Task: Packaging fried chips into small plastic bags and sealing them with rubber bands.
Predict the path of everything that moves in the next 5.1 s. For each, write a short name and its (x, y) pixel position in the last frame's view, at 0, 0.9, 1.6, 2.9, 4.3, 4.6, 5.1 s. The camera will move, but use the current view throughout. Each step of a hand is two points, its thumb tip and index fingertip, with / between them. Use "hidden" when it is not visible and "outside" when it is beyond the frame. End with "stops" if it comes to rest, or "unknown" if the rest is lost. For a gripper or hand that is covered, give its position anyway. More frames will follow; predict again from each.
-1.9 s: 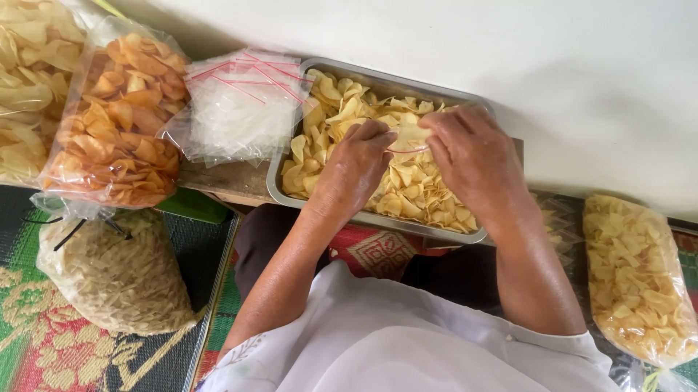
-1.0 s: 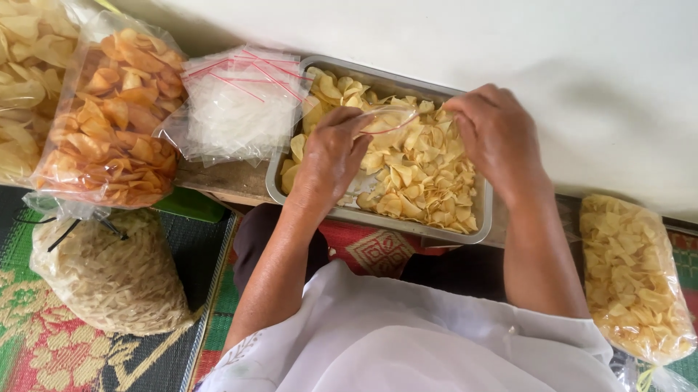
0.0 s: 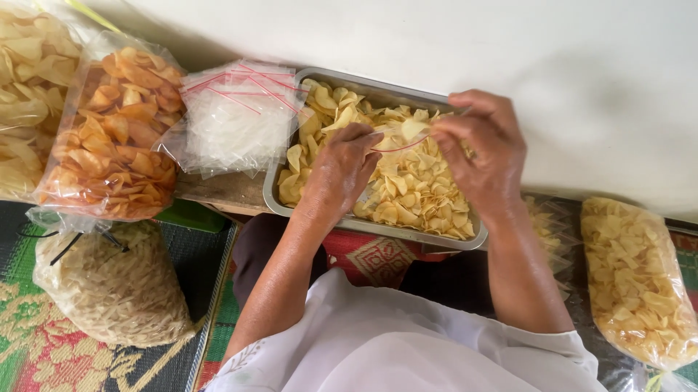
small clear zip bag with red seal: (395, 147) (379, 137) (376, 136) (403, 151) (420, 139) (415, 112) (406, 116)
left hand: (377, 159)/(385, 138) (363, 149)/(371, 127) (359, 150)/(366, 128) (393, 163)/(401, 143) (407, 144)/(417, 125) (400, 117)/(402, 101) (388, 119)/(388, 113)
right hand: (438, 118)/(438, 118) (465, 122)/(451, 119) (435, 154)/(435, 137) (420, 133)/(416, 130) (451, 122)/(437, 123) (483, 113)/(470, 107) (424, 167)/(421, 149)

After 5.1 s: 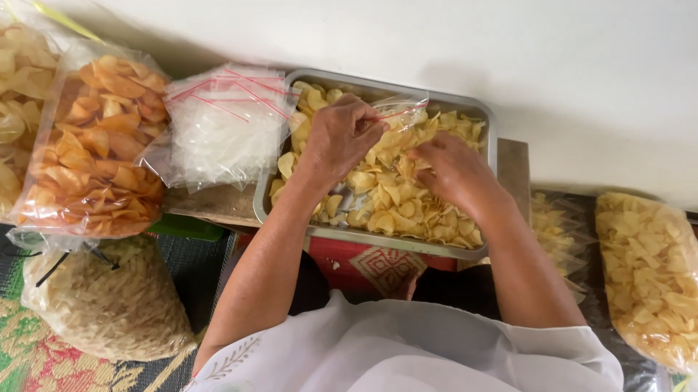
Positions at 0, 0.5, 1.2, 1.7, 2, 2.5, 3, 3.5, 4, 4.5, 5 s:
small clear zip bag with red seal: (397, 122) (409, 126) (410, 138) (414, 139) (417, 142) (417, 141) (390, 113) (401, 119) (404, 121) (408, 125) (421, 147)
pinch of yellow fried chips: hidden hidden hidden hidden hidden hidden hidden hidden hidden (441, 177) (465, 139)
left hand: (378, 125)/(378, 119) (390, 129)/(394, 120) (400, 145)/(412, 129) (401, 149)/(407, 133) (401, 155)/(407, 138) (400, 151)/(406, 141) (374, 114)/(377, 101) (383, 122)/(386, 110) (385, 124)/(388, 112) (388, 129)/(391, 117) (398, 147)/(402, 137)
right hand: (420, 173)/(417, 154) (461, 132)/(457, 121) (432, 135)/(425, 130) (443, 127)/(433, 128) (445, 127)/(433, 128) (453, 128)/(429, 124) (466, 160)/(450, 148) (463, 164)/(442, 138) (426, 181)/(442, 163) (440, 186)/(436, 178) (470, 126)/(483, 126)

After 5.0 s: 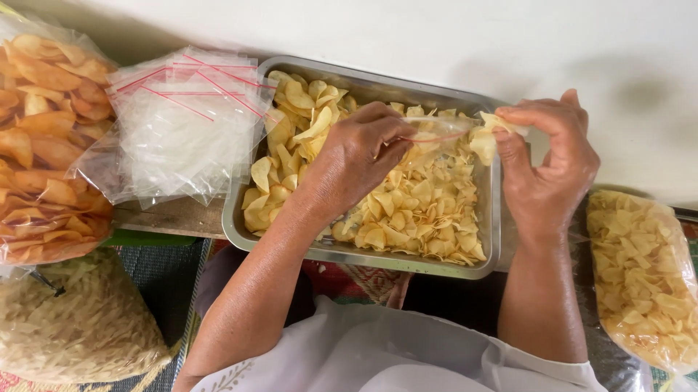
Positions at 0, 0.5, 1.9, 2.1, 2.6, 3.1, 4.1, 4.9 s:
small clear zip bag with red seal: (434, 145) (436, 159) (435, 152) (433, 154) (425, 144) (415, 137) (426, 148) (424, 153)
pinch of yellow fried chips: (487, 136) (447, 139) hidden hidden hidden hidden hidden hidden
left hand: (405, 145)/(411, 133) (424, 161)/(428, 159) (418, 155)/(419, 149) (417, 156)/(417, 153) (404, 148)/(393, 139) (393, 134)/(393, 124) (400, 146)/(402, 137) (405, 154)/(408, 146)
right hand: (495, 121)/(512, 122) (461, 131)/(460, 129) (460, 133)/(449, 127) (450, 136)/(444, 133) (480, 142)/(467, 137) (431, 192)/(433, 179) (452, 160)/(456, 158) (454, 132)/(444, 130)

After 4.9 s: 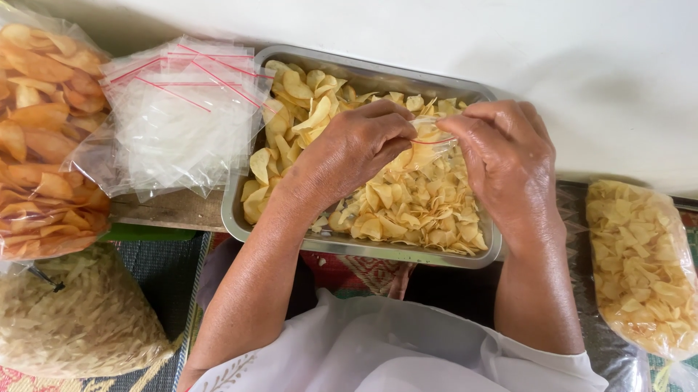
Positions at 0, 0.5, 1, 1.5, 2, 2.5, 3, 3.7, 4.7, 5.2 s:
small clear zip bag with red seal: (425, 146) (423, 152) (421, 137) (416, 137) (420, 144) (424, 148) (418, 150) (423, 149) (426, 170) (426, 174)
pinch of yellow fried chips: hidden hidden hidden hidden (448, 159) (467, 111) (429, 128) hidden hidden hidden
left hand: (407, 147)/(409, 139) (409, 151)/(405, 140) (391, 135)/(386, 127) (392, 132)/(386, 127) (396, 138)/(387, 133) (403, 150)/(400, 141) (408, 140)/(404, 138) (409, 139)/(412, 137) (420, 153)/(427, 143) (420, 163)/(427, 155)
right hand: (455, 126)/(445, 124) (439, 141)/(434, 139) (471, 164)/(464, 156) (429, 172)/(436, 151) (454, 161)/(453, 156) (462, 111)/(476, 111) (445, 130)/(446, 131) (475, 127)/(448, 130) (443, 185)/(440, 157) (455, 191)/(465, 183)

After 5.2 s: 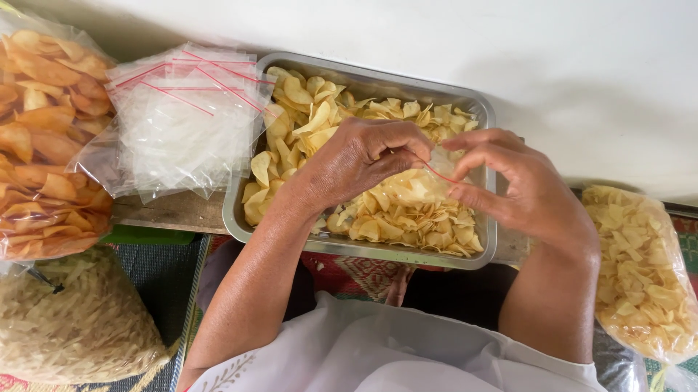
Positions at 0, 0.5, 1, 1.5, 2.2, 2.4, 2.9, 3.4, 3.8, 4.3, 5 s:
small clear zip bag with red seal: (425, 177) (429, 168) (430, 163) (445, 157) (433, 163) stops
left hand: (420, 166)/(427, 159) (423, 156)/(426, 140) (430, 138)/(438, 125) (439, 191)/(434, 121) (432, 140)/(442, 128) (430, 139)/(441, 125) (434, 141)/(445, 119) (431, 139)/(442, 109) (432, 138)/(440, 119) stops
right hand: (453, 194)/(463, 187) (459, 157)/(467, 146) (460, 147)/(459, 140) (476, 129)/(478, 122) (453, 143)/(449, 133) (456, 142)/(450, 129) (456, 143)/(453, 130) (447, 146)/(454, 117) (454, 144)/(449, 128) (450, 146)/(449, 133) (450, 142)/(458, 133)

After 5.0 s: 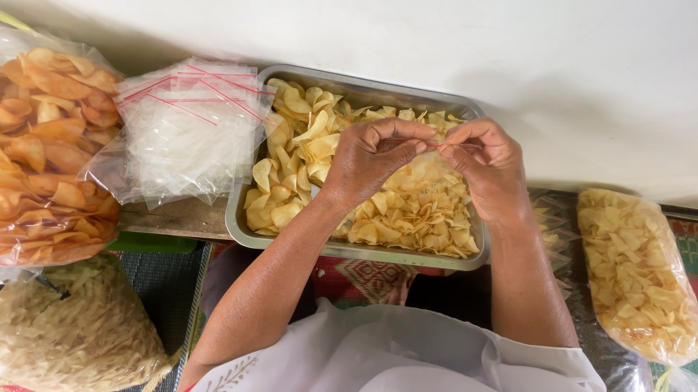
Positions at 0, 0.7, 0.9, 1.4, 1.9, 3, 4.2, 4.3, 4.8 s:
small clear zip bag with red seal: (428, 168) (428, 170) (422, 168) (423, 174) (442, 172) (526, 352) (536, 351) (536, 351) hidden
left hand: (425, 145)/(431, 129) (428, 150)/(435, 139) (423, 148)/(428, 136) (416, 142)/(424, 134) (416, 153)/(424, 111) (392, 163)/(388, 133) (355, 157)/(366, 139) (333, 171)/(346, 153) (309, 137)/(319, 129)
right hand: (443, 149)/(450, 140) (434, 147)/(455, 147) (440, 148)/(461, 147) (426, 166)/(434, 140) (471, 167)/(481, 169) (548, 361)/(544, 356) (575, 352)/(566, 336) (573, 321)/(567, 314) (314, 105)/(303, 107)

